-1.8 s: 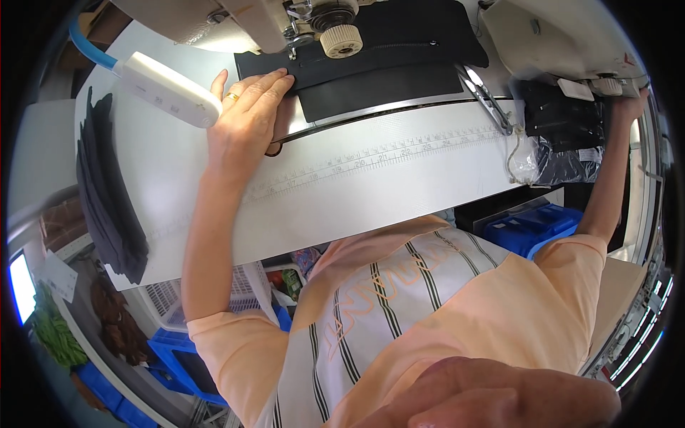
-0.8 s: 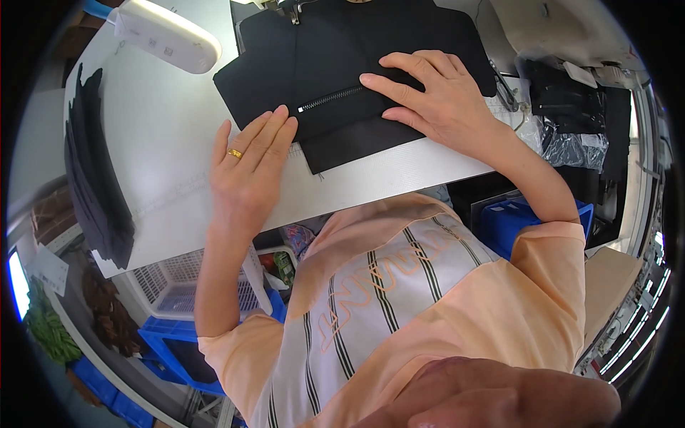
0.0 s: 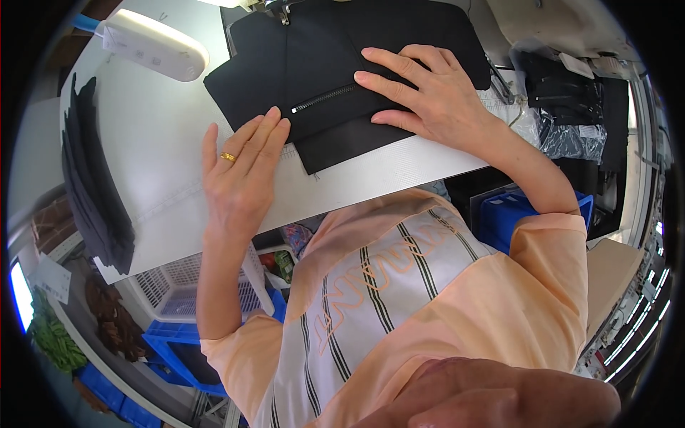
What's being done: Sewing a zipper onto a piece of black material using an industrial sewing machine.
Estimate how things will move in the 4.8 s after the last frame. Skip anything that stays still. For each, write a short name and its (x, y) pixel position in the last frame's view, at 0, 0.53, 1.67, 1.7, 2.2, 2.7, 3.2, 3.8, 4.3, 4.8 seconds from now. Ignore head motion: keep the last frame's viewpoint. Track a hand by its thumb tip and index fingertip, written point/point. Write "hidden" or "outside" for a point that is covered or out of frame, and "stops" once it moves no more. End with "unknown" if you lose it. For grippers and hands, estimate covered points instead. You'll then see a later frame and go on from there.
black fabric panel with zipper: (345, 77) (350, 56) (343, 55) (344, 55) (346, 53) (345, 52) (347, 50) (341, 50) (342, 56) (343, 55)
left hand: (262, 144)/(281, 122) (270, 114)/(282, 90) (334, 92)/(349, 70) (334, 91)/(349, 69) (334, 91)/(349, 69) (335, 92)/(352, 70) (335, 91)/(352, 67) (331, 104)/(348, 74) (289, 131)/(273, 94) (274, 113)/(276, 94)
right hand: (377, 115)/(358, 81) (379, 52)/(366, 29) (359, 50)/(373, 52) (359, 50)/(373, 52) (363, 52)/(376, 53) (361, 52)/(375, 55) (367, 49)/(379, 50) (374, 27)/(372, 37) (368, 89)/(362, 52) (406, 74)/(391, 55)

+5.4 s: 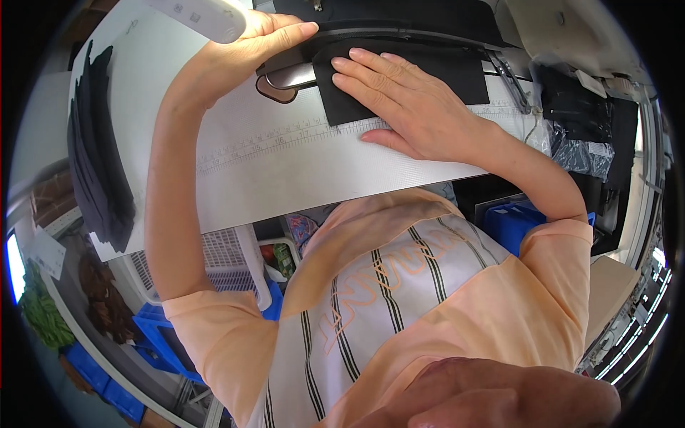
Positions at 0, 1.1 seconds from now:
black fabric panel with zipper: (391, 32) (409, 49)
left hand: (310, 31)/(306, 44) (309, 97)/(333, 73)
right hand: (364, 133)/(341, 79) outside/(453, 12)

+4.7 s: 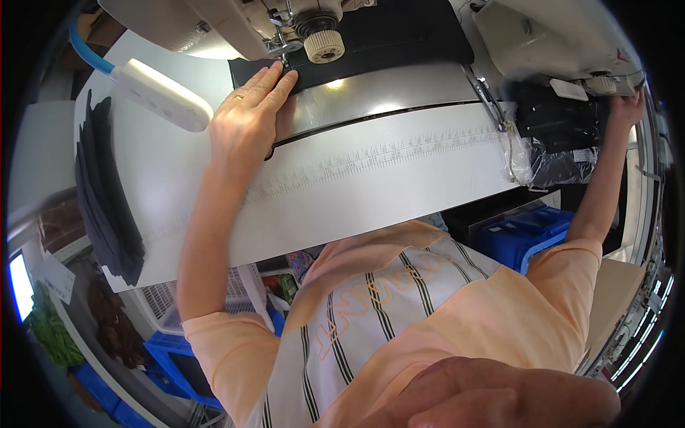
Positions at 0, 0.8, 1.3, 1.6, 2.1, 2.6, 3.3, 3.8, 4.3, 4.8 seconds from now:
black fabric panel with zipper: (364, 41) (343, 49) (339, 51) (342, 50) (340, 49) (343, 46) (364, 134) (370, 140) (372, 140) (366, 135)
left hand: (285, 93)/(290, 75) (285, 97)/(291, 78) (283, 100)/(290, 81) (286, 100)/(291, 78) (285, 99)/(293, 78) (272, 86)/(292, 68) (306, 121)/(284, 87) (307, 126)/(302, 83) (314, 128)/(303, 85) (309, 116)/(300, 81)

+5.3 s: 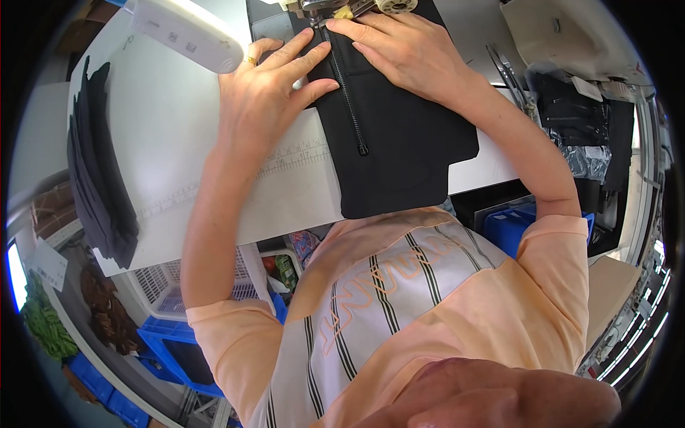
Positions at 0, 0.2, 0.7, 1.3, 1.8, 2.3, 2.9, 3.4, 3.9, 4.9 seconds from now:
black fabric panel with zipper: (391, 109) (388, 106) (391, 104) (396, 92) (385, 99) (387, 94) (391, 98) (388, 88) (380, 70) (363, 48)
left hand: (327, 83)/(320, 47) (325, 82)/(318, 47) (352, 208)/(354, 161) (363, 142)/(346, 134) (339, 191)/(363, 156) (340, 192)/(362, 155) (321, 108)/(319, 80) (320, 104)/(320, 75) (314, 80)/(313, 55) (326, 75)/(320, 52)
right hand: (365, 45)/(342, 18) (369, 46)/(350, 23) (424, 194)/(417, 179) (403, 198)/(394, 159) (409, 154)/(395, 131) (391, 128)/(359, 108) (394, 170)/(361, 153) (390, 160)/(360, 145) (379, 132)/(350, 119) (373, 63)/(358, 43)

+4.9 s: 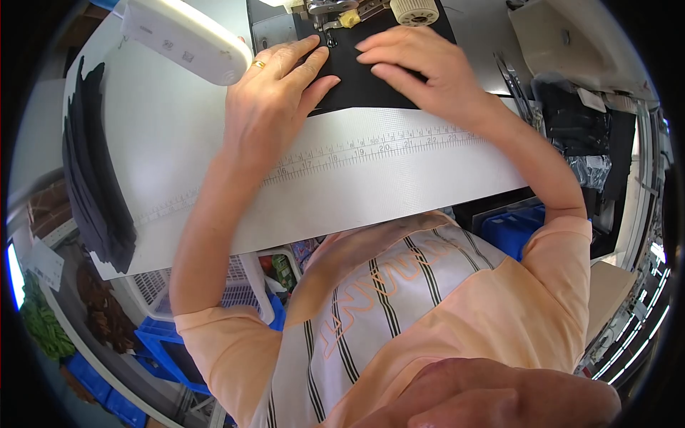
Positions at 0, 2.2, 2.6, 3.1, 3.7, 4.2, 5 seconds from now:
black fabric panel with zipper: (369, 53) (375, 31) (370, 32) (373, 29) (391, 53) (394, 83) (402, 83)
left hand: (330, 80)/(324, 56) (324, 57)/(327, 36) (318, 61)/(325, 37) (315, 58)/(319, 38) (276, 59)/(285, 39) (339, 91)/(326, 54) (368, 119)/(371, 74)
right hand: (379, 69)/(364, 48) (645, 105)/(640, 90) unknown

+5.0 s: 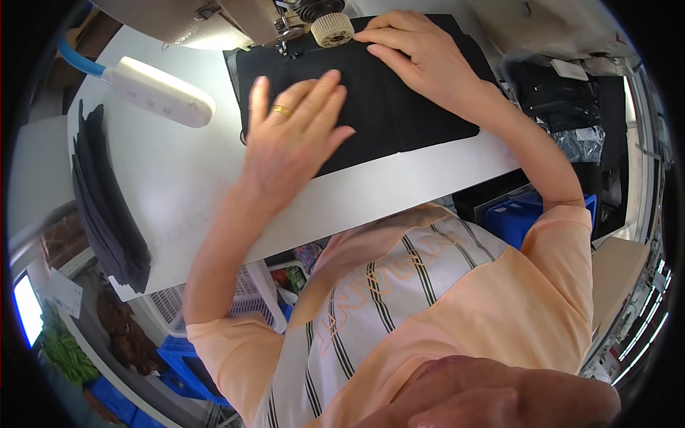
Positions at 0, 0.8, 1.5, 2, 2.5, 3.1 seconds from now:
left hand: (344, 130)/(337, 88) (312, 105)/(297, 74) (317, 102)/(299, 73) (310, 93)/(297, 66) stops
right hand: (371, 50)/(361, 38) (342, 57)/(311, 56) (345, 64)/(325, 55) (342, 57)/(329, 49) (342, 54)/(332, 48) (340, 48)/(309, 45)

